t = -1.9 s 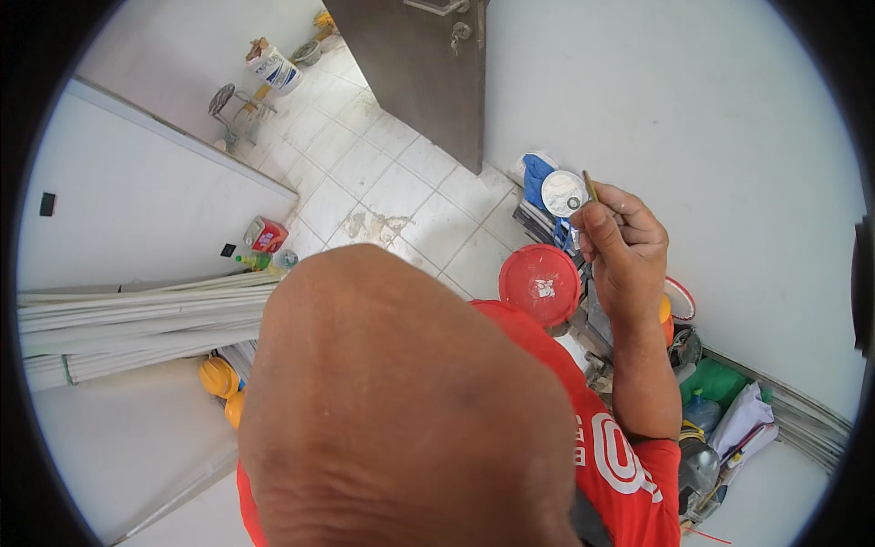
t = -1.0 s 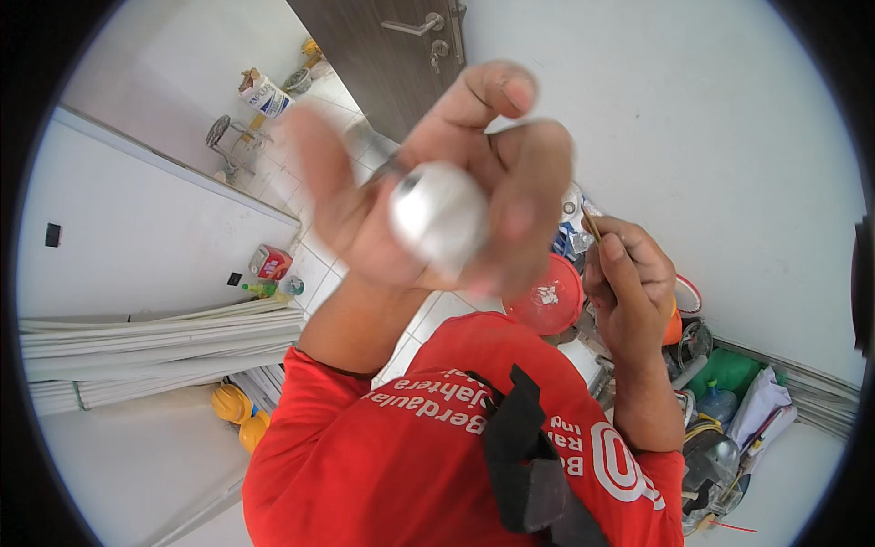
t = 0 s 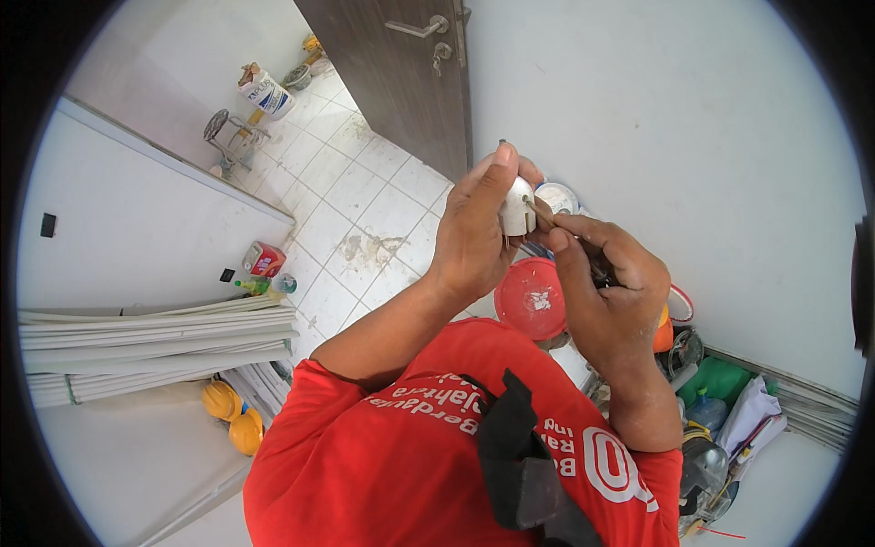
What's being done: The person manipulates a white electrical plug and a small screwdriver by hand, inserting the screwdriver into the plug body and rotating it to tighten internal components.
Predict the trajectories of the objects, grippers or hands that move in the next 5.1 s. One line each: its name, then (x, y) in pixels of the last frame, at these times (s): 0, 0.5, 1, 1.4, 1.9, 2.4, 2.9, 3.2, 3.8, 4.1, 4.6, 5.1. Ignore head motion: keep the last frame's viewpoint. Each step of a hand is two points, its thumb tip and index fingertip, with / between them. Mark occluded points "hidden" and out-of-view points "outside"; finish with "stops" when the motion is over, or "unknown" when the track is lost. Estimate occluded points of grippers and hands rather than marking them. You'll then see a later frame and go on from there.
white electrical plug: (518, 208) (519, 214) (527, 234) (527, 249) (523, 252) (531, 255) (536, 252) (535, 250) (525, 240) (520, 233) (528, 235) (526, 249)
small brass-colored screwdriver bit: (543, 213) (545, 221) (548, 241) (545, 256) (539, 259) (546, 260) (549, 257) (548, 255) (536, 245) (535, 237) (544, 240) (540, 252)
left hand: (492, 143)/(537, 179) (499, 151)/(540, 194) (519, 176)/(546, 222) (530, 198)/(547, 236) (528, 199)/(548, 238) (538, 197)/(555, 238) (549, 200)/(558, 240) (547, 199)/(558, 240) (537, 190)/(549, 234) (523, 181)/(547, 224) (537, 187)/(554, 223) (539, 204)/(546, 238)
right hand: (560, 235)/(559, 217) (565, 240)/(562, 230) (564, 251)/(548, 242) (561, 270)/(537, 259) (556, 288)/(548, 266) (559, 284)/(561, 273) (564, 271)/(550, 280) (562, 270)/(549, 278) (569, 284)/(553, 250) (549, 261)/(548, 251) (560, 252)/(560, 266) (556, 271)/(554, 273)

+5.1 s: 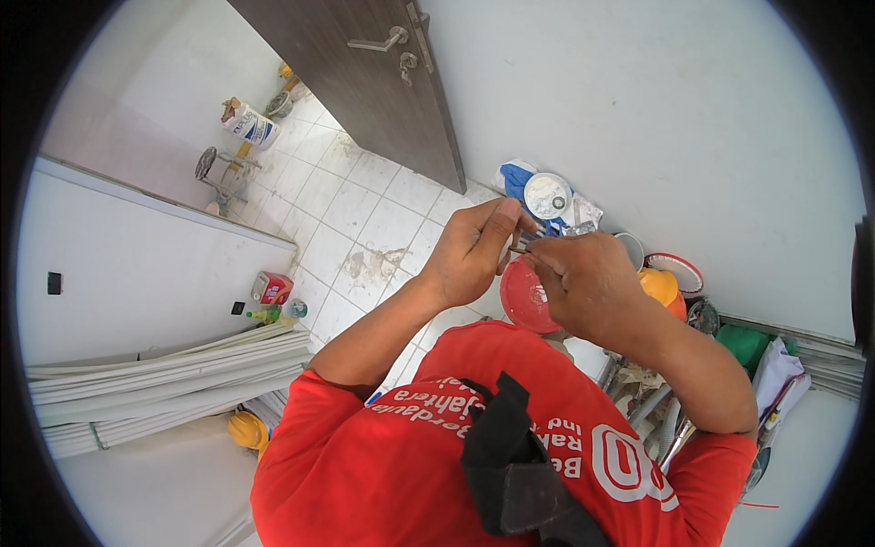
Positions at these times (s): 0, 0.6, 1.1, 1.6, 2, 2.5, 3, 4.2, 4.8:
white electrical plug: (506, 250) (496, 250) (497, 249) (500, 257) (492, 247) (469, 206) stops
small brass-colored screwdriver bit: (521, 250) (507, 251) (508, 250) (509, 258) (510, 247) (503, 213) (497, 216) (486, 226) (487, 222)
left hand: (510, 203)/(527, 235) (497, 202)/(517, 236) (501, 203)/(520, 235) (511, 212)/(524, 250) (496, 187)/(522, 231) (429, 150)/(482, 182) (428, 156)/(499, 149) (449, 176)/(500, 150) (454, 170)/(501, 145)
right hand: (539, 268)/(538, 270) (545, 282)/(533, 259) (543, 279)/(537, 254) (543, 277)/(548, 268) (542, 263)/(543, 252) (513, 218)/(502, 253) (511, 217)/(493, 252) (494, 232)/(489, 260) (494, 236)/(494, 243)

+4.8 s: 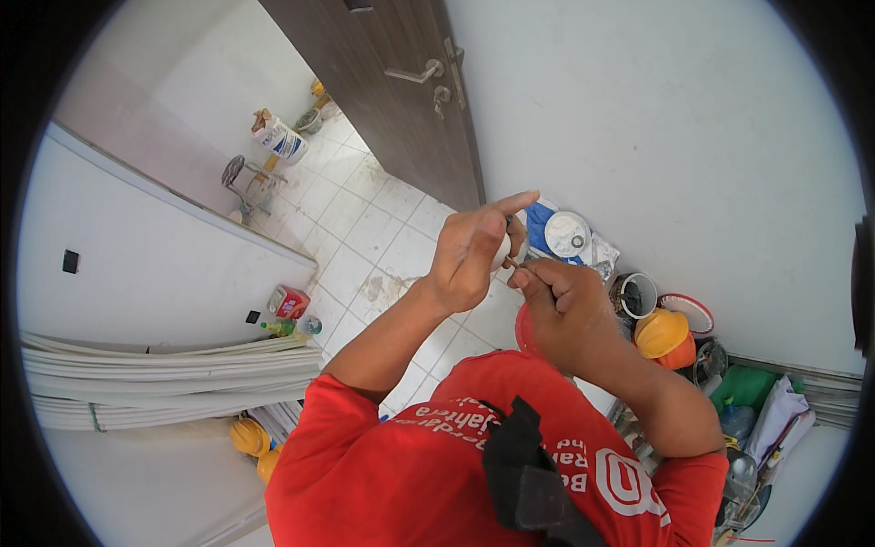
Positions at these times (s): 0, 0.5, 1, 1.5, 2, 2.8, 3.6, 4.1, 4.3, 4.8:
white electrical plug: (502, 252) (497, 250) (500, 252) (474, 302) (535, 288) (575, 323) hidden hidden hidden hidden
small brass-colored screwdriver bit: (514, 265) (510, 261) (512, 261) (584, 334) (609, 362) hidden hidden hidden hidden hidden
paint bucket with red lid: (526, 332) (526, 332) (526, 332) (526, 332) (526, 332) (577, 312) (521, 288) (500, 274) (493, 270) (490, 275)
left hand: (490, 218)/(531, 194) (487, 213)/(526, 193) (497, 212)/(528, 202) (490, 285)/(489, 265) (561, 285)/(550, 273) (565, 332)/(575, 323) (504, 299)/(508, 298) (485, 278)/(486, 275) (481, 277)/(482, 274) (528, 382)/(524, 374)
right hand: (520, 279)/(518, 285) (522, 283)/(523, 274) (534, 293)/(532, 272) (568, 330)/(564, 321) (608, 367)/(603, 367) (628, 392)/(622, 400) (612, 394)/(607, 398) (601, 404)/(601, 410) (599, 392)/(599, 398) (594, 405)/(597, 404)

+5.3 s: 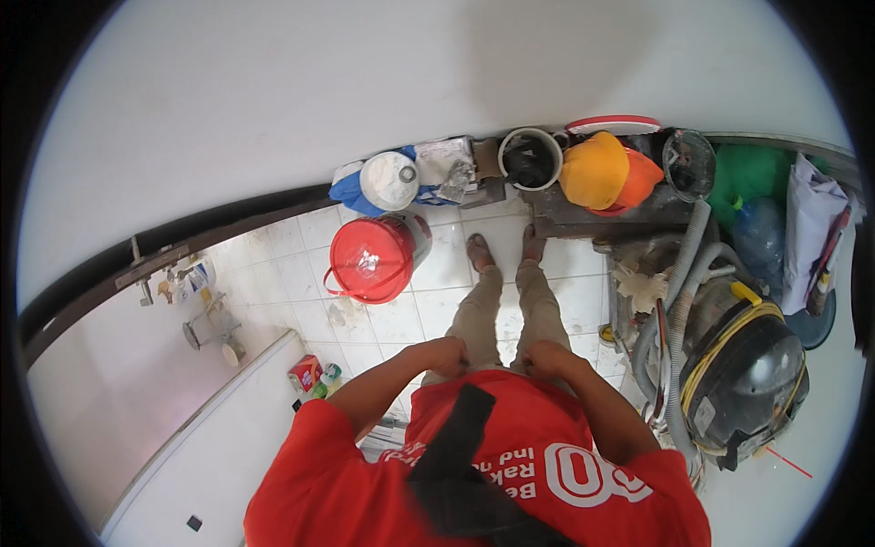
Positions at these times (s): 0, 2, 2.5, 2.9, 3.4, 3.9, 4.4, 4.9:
left hand: (464, 375)/(461, 370) (489, 326)/(481, 314) stops
right hand: (532, 372)/(532, 368) (531, 175)/(531, 168) (520, 180)/(522, 175) (523, 175)/(534, 143) (532, 178)/(526, 173) (509, 151)/(511, 149) (509, 154)/(508, 152) (535, 154)/(533, 152)

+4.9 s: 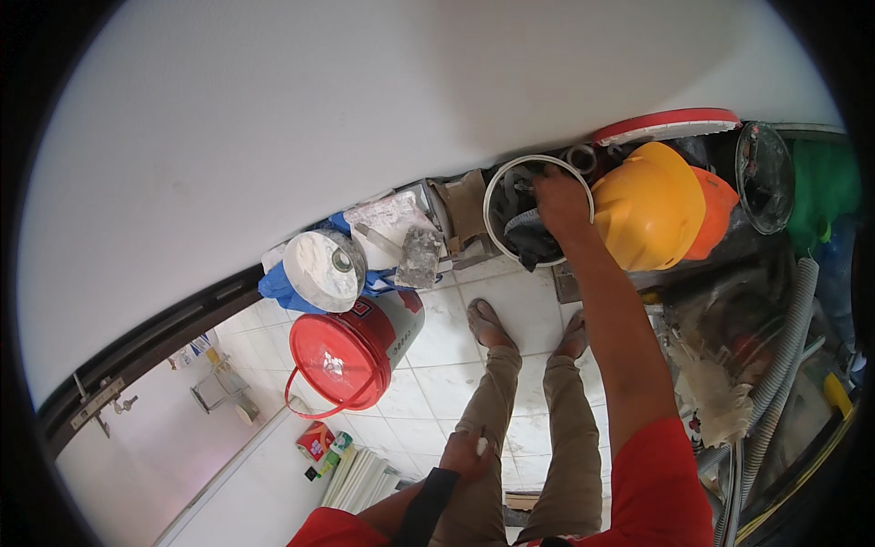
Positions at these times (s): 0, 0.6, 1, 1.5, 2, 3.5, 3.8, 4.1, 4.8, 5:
white electrical plug: (481, 446) (483, 444) (481, 444) (481, 445) (482, 446) (477, 446) (477, 442) (463, 463) hidden hidden
small reddish sandpaper piece: hidden (530, 220) (523, 231) hidden hidden hidden (533, 240) hidden hidden hidden
small silver screwdriver bit: hidden hidden hidden hidden hidden hidden (535, 189) (557, 343) hidden hidden
left hand: (494, 444)/(482, 428) (493, 444)/(484, 425) (494, 443)/(485, 425) (492, 442)/(483, 425) (494, 446)/(482, 428) (489, 446)/(474, 429) (489, 437)/(474, 424) (441, 450)/(475, 440) unknown
right hand: (543, 189)/(539, 185) (557, 237)/(554, 229) (549, 253)/(538, 232) (508, 230)/(519, 228) (508, 201)/(516, 195) (521, 186)/(525, 183) (534, 201)/(538, 197) (569, 370)/(554, 341) unknown

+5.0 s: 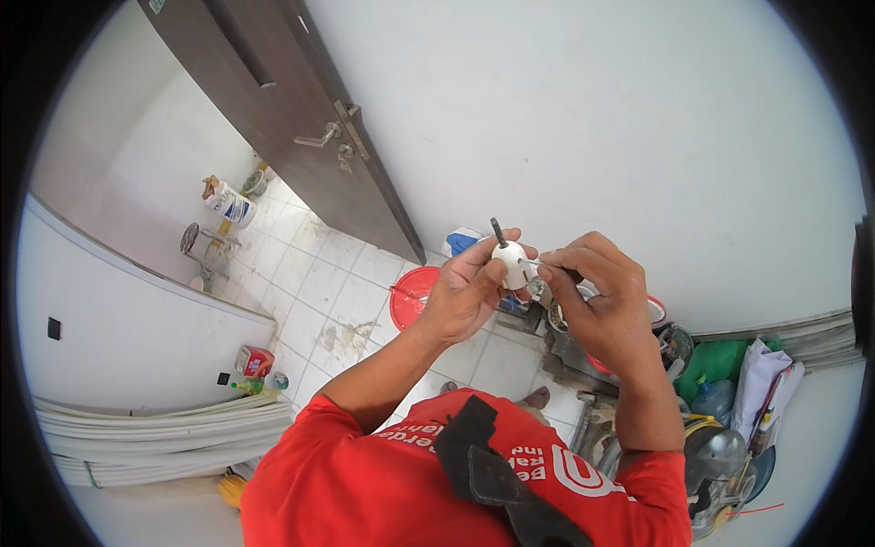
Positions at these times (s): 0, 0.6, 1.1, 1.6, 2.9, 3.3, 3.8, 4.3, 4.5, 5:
white electrical plug: (513, 265) (453, 279) (445, 286) (449, 296) (448, 352) (462, 367) (475, 376) (468, 374) (473, 378) (477, 369)
small silver screwdriver bit: (535, 261) (469, 286) (469, 295) (469, 307) (458, 363) (467, 378) (478, 387) (476, 385) (477, 389) (487, 376)
left hand: (490, 260)/(517, 232) (448, 290)/(456, 245) (443, 309)/(450, 260) (445, 317)/(456, 275) (443, 366)/(462, 342) (453, 378)/(475, 359) (464, 385)/(489, 368) (463, 384)/(483, 364) (469, 387)/(488, 367) (476, 372)/(491, 359)
right hand: (553, 271)/(549, 258) (487, 293)/(487, 284) (475, 304)/(482, 302) (476, 317)/(477, 314) (465, 369)/(461, 376) (474, 383)/(464, 390) (488, 394)/(472, 397) (480, 390)/(465, 393) (482, 394)/(473, 396) (490, 389)/(486, 386)

